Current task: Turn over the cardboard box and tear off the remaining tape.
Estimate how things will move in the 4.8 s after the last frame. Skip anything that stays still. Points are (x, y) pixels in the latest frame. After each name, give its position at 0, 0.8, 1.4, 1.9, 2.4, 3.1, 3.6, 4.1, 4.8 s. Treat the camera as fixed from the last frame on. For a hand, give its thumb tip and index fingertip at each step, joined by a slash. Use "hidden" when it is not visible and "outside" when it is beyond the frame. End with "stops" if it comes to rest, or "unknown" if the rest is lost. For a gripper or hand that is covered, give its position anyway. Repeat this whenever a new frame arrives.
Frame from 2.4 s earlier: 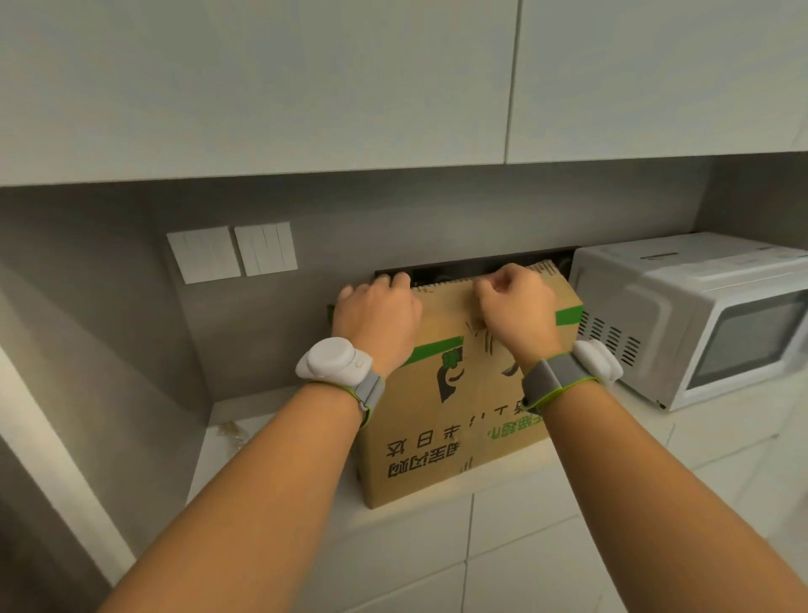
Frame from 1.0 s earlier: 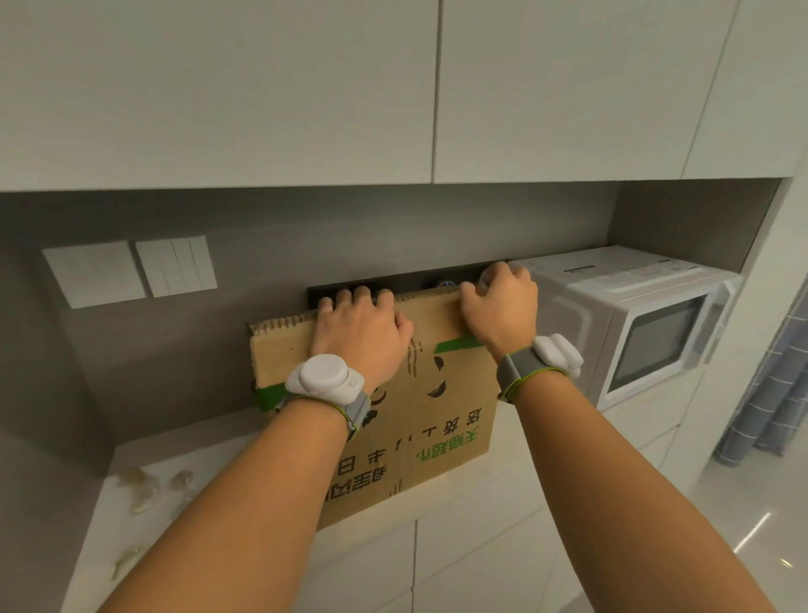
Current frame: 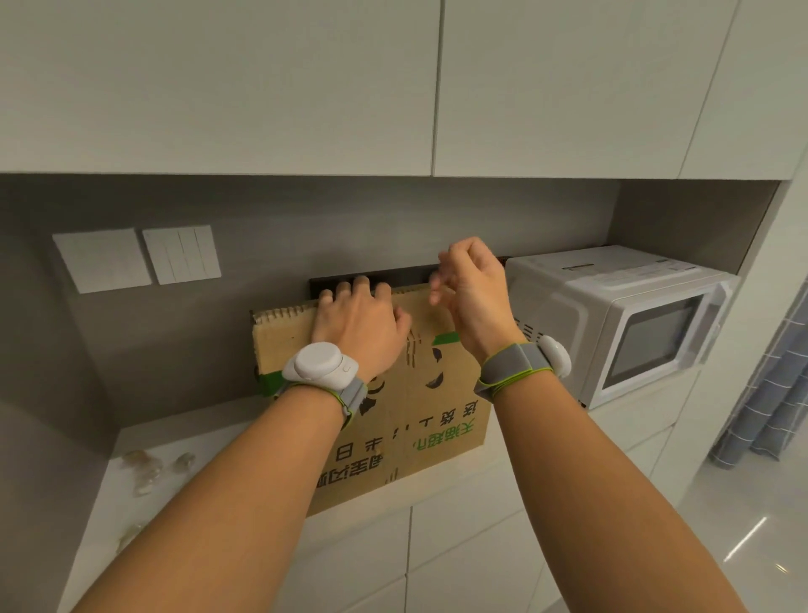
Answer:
brown cardboard box with green print: (385, 394) (391, 394) (391, 394) (391, 394) (391, 394) (391, 394) (399, 410) (393, 414) (348, 436)
small piece of clear tape: (444, 265) (334, 289) (210, 327) (134, 378) (130, 449) hidden hidden hidden hidden
left hand: (397, 305)/(376, 298) (319, 287)/(322, 277) (195, 340)/(209, 312) (130, 374)/(134, 378) (119, 412)/(117, 429) (195, 322)/(221, 338) (275, 346)/(275, 340) (259, 329)/(282, 341) (355, 340)/(349, 372)
right hand: (442, 256)/(443, 264) (361, 260)/(332, 262) (221, 272)/(185, 288) (171, 382)/(155, 388) (191, 434)/(179, 437) (200, 395)/(192, 395) (264, 381)/(311, 347) (306, 394)/(317, 371) (418, 363)/(379, 365)

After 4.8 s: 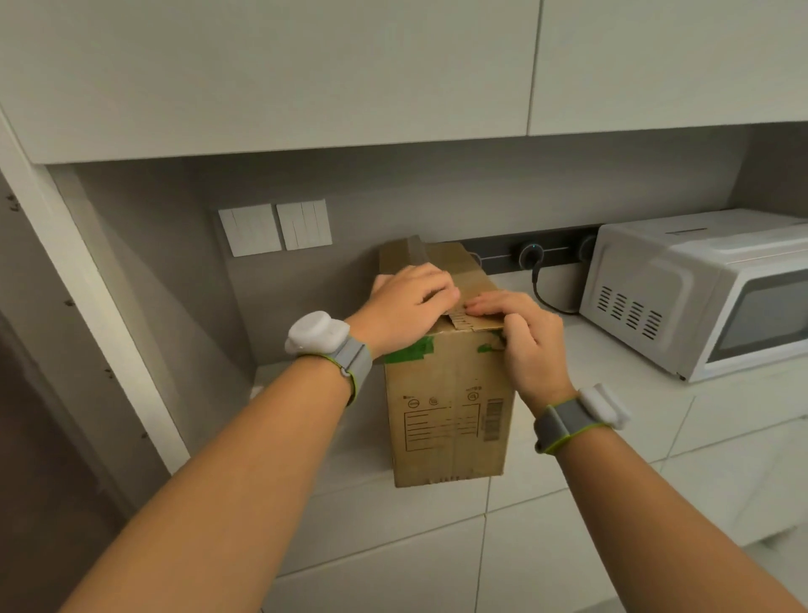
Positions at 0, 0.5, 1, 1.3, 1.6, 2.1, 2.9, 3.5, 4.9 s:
strip of clear tape: (452, 379) (452, 379) (452, 379) (452, 379) (452, 379) (452, 379) (463, 358) (466, 367) (457, 370)
left hand: (452, 287)/(446, 314) (440, 270)/(454, 296) (441, 272)/(454, 299) (440, 271)/(454, 298) (439, 272)/(453, 298) (441, 273)/(454, 298) (443, 277)/(455, 306) (439, 275)/(453, 301) (438, 273)/(455, 298)
right hand: (508, 308)/(472, 310) (452, 328)/(445, 317) (454, 315)/(441, 314) (454, 320)/(450, 314) (446, 314)/(441, 314) (441, 307)/(444, 315) (472, 336)/(468, 339) (473, 334)/(469, 338) (453, 368)/(446, 362)

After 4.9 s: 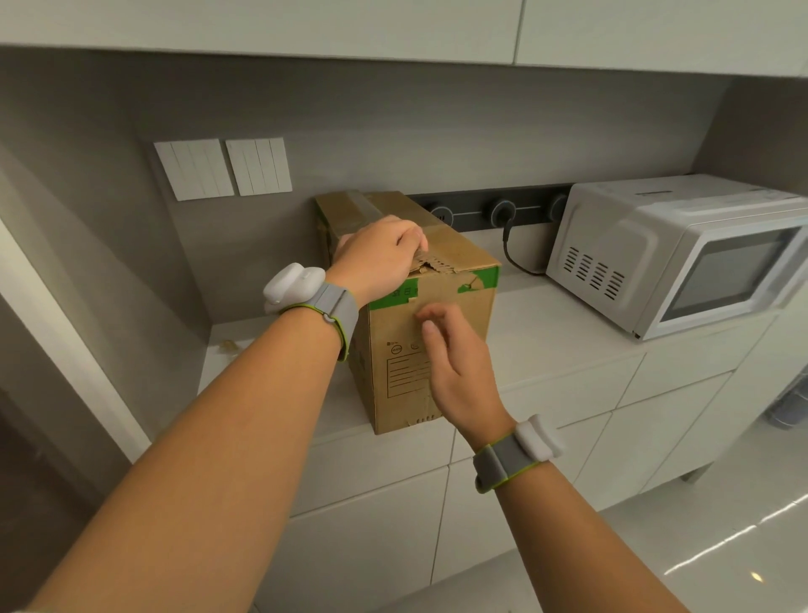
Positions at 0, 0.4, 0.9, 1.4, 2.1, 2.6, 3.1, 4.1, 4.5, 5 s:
brown cardboard box with green print: (410, 313) (411, 312) (410, 311) (418, 299) (418, 299) (418, 299) (418, 299) (418, 299) (436, 297) (436, 296)
strip of clear tape: (427, 326) (428, 343) (427, 333) (379, 335) (284, 377) (252, 371) (267, 378) hidden hidden hidden
left hand: (409, 223)/(426, 251) (409, 224)/(426, 251) (413, 226)/(429, 249) (373, 256)/(402, 249) (297, 393)/(304, 369) (230, 358)/(232, 349) (237, 339)/(242, 340) (301, 213)/(346, 235) (363, 202)/(399, 247) (395, 209)/(409, 234)
right hand: (423, 324)/(415, 318) (424, 339)/(431, 352) (436, 321)/(419, 331) (394, 326)/(365, 301) (294, 339)/(269, 335) (302, 382)/(284, 374) (285, 384)/(276, 386) (305, 294)/(300, 293) (349, 286)/(360, 264) (418, 276)/(438, 262)

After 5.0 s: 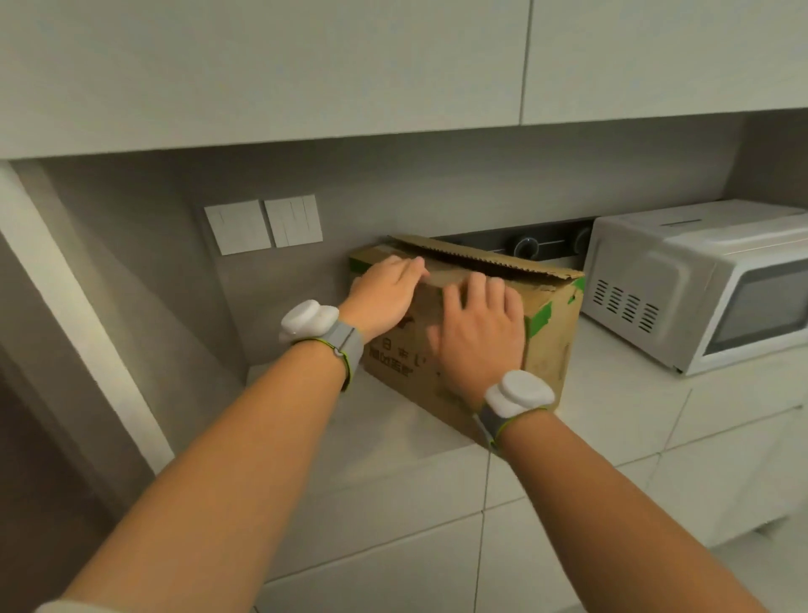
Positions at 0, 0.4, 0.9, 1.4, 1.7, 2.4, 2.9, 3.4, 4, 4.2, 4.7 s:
brown cardboard box with green print: (461, 335) (474, 347) (480, 339) (474, 338) (473, 341) (480, 340) stops
left hand: (416, 257)/(430, 278) (400, 264)/(407, 268) (443, 251)/(430, 250) (457, 260)/(433, 252) (466, 269)/(455, 252) (464, 270)/(456, 269) stops
right hand: (440, 318)/(459, 305) (528, 294)/(527, 302) (492, 305)/(505, 269) (481, 323)/(503, 290) (479, 369)/(500, 324) (483, 365)/(495, 376) stops

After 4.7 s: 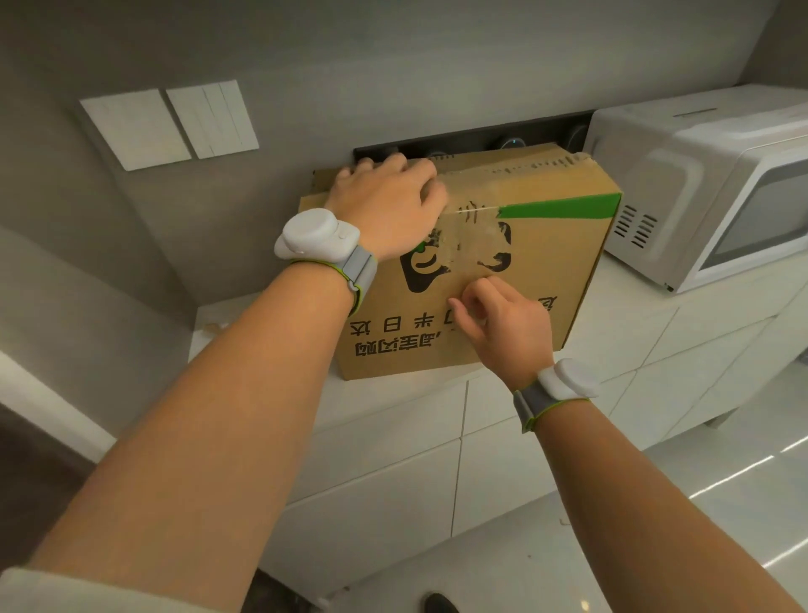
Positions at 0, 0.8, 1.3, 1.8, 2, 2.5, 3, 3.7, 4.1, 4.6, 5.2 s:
right hand: (456, 296)/(475, 308) (455, 296)/(473, 305) (455, 297)/(474, 305) (455, 297)/(473, 305) (460, 293)/(474, 304) (454, 299)/(473, 305) (463, 294)/(476, 304) (455, 302)/(462, 301) (453, 299)/(459, 305) (468, 299)/(467, 304) (457, 300)/(459, 308)

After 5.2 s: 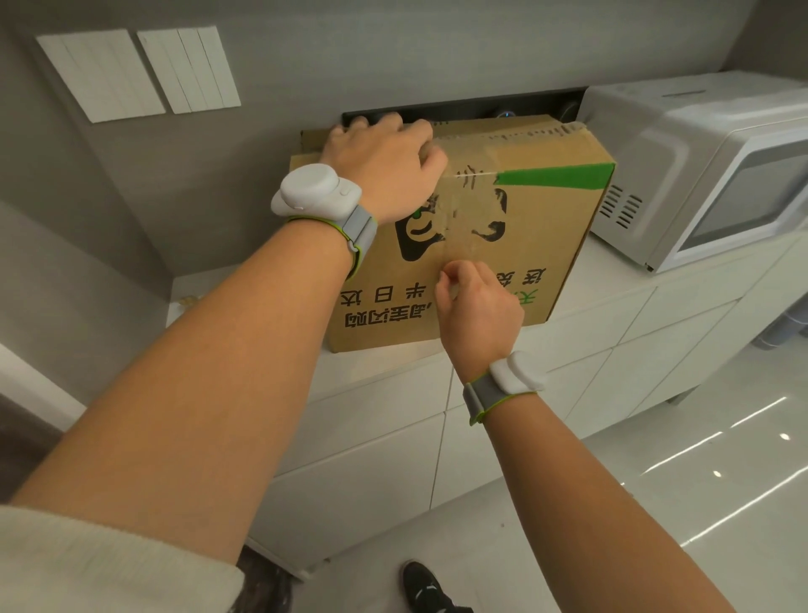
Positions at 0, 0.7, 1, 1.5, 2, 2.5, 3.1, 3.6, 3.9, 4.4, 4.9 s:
right hand: (450, 271)/(451, 279) (444, 275)/(449, 282) (447, 269)/(452, 275) (448, 270)/(458, 273) (454, 265)/(462, 271) (449, 262)/(462, 273) (451, 264)/(465, 270) stops

